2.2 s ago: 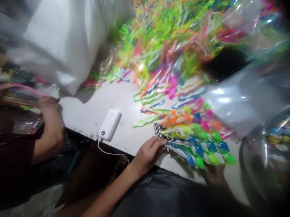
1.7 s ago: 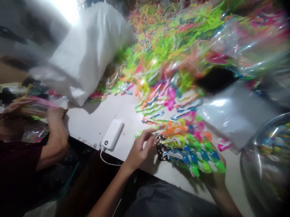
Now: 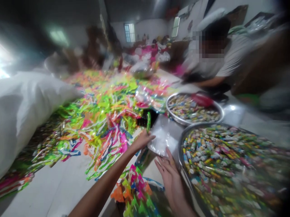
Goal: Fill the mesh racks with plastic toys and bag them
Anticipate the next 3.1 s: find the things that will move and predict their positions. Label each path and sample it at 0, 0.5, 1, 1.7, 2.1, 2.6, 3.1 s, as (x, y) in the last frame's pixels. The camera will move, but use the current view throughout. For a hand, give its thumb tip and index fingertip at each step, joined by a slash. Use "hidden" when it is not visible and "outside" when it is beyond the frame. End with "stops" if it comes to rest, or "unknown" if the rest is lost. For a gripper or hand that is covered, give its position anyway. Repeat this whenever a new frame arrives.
stack of clear plastic bags: (164, 136) (165, 137) (175, 115) (178, 124) (164, 138) (159, 141) (160, 147)
green plastic toy: (149, 122) (157, 113) (155, 87) (164, 92) (152, 117) (148, 117) (153, 130)
left hand: (155, 136)/(151, 134) (164, 125)/(161, 124) (155, 96)/(162, 104) (176, 106)/(168, 110) (153, 127)/(150, 127) (146, 126)/(143, 129) (143, 140)/(146, 139)
right hand: (164, 158)/(168, 148) (156, 162)/(149, 159) (161, 158)/(163, 145) (149, 157)/(144, 147) (148, 156)/(141, 149) (150, 163)/(144, 156) (164, 174)/(158, 159)

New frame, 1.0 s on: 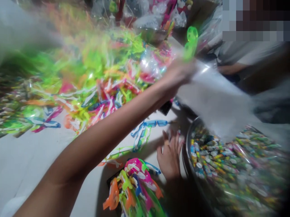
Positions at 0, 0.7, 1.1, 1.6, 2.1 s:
stack of clear plastic bags: (215, 99) (210, 113) (175, 125) (168, 129) (167, 135)
green plastic toy: (190, 45) (202, 58) (161, 96) (156, 95) (159, 112)
left hand: (181, 65)/(189, 80) (213, 87)/(193, 90) (159, 109)/(156, 109) (150, 107)/(147, 109) (145, 122)/(149, 122)
right hand: (160, 143)/(164, 130) (147, 140)/(143, 129) (146, 140)/(139, 132) (148, 147)/(142, 138) (169, 166)/(163, 148)

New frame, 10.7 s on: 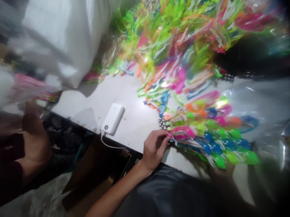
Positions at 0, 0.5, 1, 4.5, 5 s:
pink plastic toy: (182, 133) (187, 133) (192, 135) (192, 138) (192, 138)
blue plastic toy: hidden hidden hidden (225, 191) (208, 172)
left hand: (168, 140)/(169, 134) (169, 140)/(171, 134) (185, 141)/(190, 128) (190, 186)/(192, 178) (174, 154)/(176, 147)

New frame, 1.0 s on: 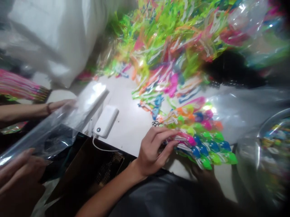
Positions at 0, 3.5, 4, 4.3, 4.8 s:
blue plastic toy: hidden (211, 191) (198, 173) (201, 168) (195, 167)
left hand: (176, 143)/(180, 132) (181, 187)/(182, 180) (166, 157)/(168, 150) (167, 154)/(168, 149) (165, 154)/(166, 149)

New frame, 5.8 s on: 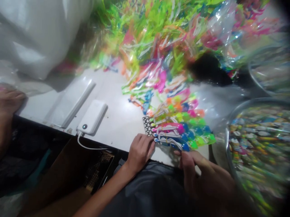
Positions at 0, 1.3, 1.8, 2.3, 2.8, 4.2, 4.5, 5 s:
black mesh rack filled with colorful toys: (174, 128) (169, 124) (169, 137) (169, 150) (191, 151) stops
pink plastic toy: (170, 128) (158, 122) hidden hidden hidden hidden hidden hidden
blue plastic toy: (173, 143) (149, 137) hidden hidden hidden hidden hidden hidden
bunch of pink and green plastic toys: hidden hidden hidden hidden hidden hidden (178, 101) (165, 100)
left hand: (154, 142)/(155, 140) (142, 135)/(145, 132) unknown

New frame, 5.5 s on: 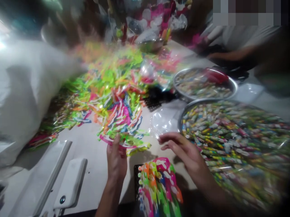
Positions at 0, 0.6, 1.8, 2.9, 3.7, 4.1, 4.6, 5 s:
bunch of pink and green plastic toys: (120, 142) (114, 132) (135, 142) (129, 141) (133, 153) (131, 151) stops
handful of wrapped candy sticks: hidden hidden hidden hidden hidden (192, 135) (198, 151) (202, 152)
left hand: (119, 133)/(120, 132) (124, 125)/(122, 127) (132, 145)/(137, 132) (131, 133)/(130, 133) (139, 152)/(139, 149) (137, 149)/(137, 147) (136, 149)/(136, 148) unknown
right hand: (168, 141)/(160, 137) (148, 131)/(147, 135) (135, 143)/(132, 140) (142, 136)/(139, 133) (199, 141)/(195, 136) (194, 136)/(190, 135) (196, 157)/(193, 147) (193, 150)/(194, 148)

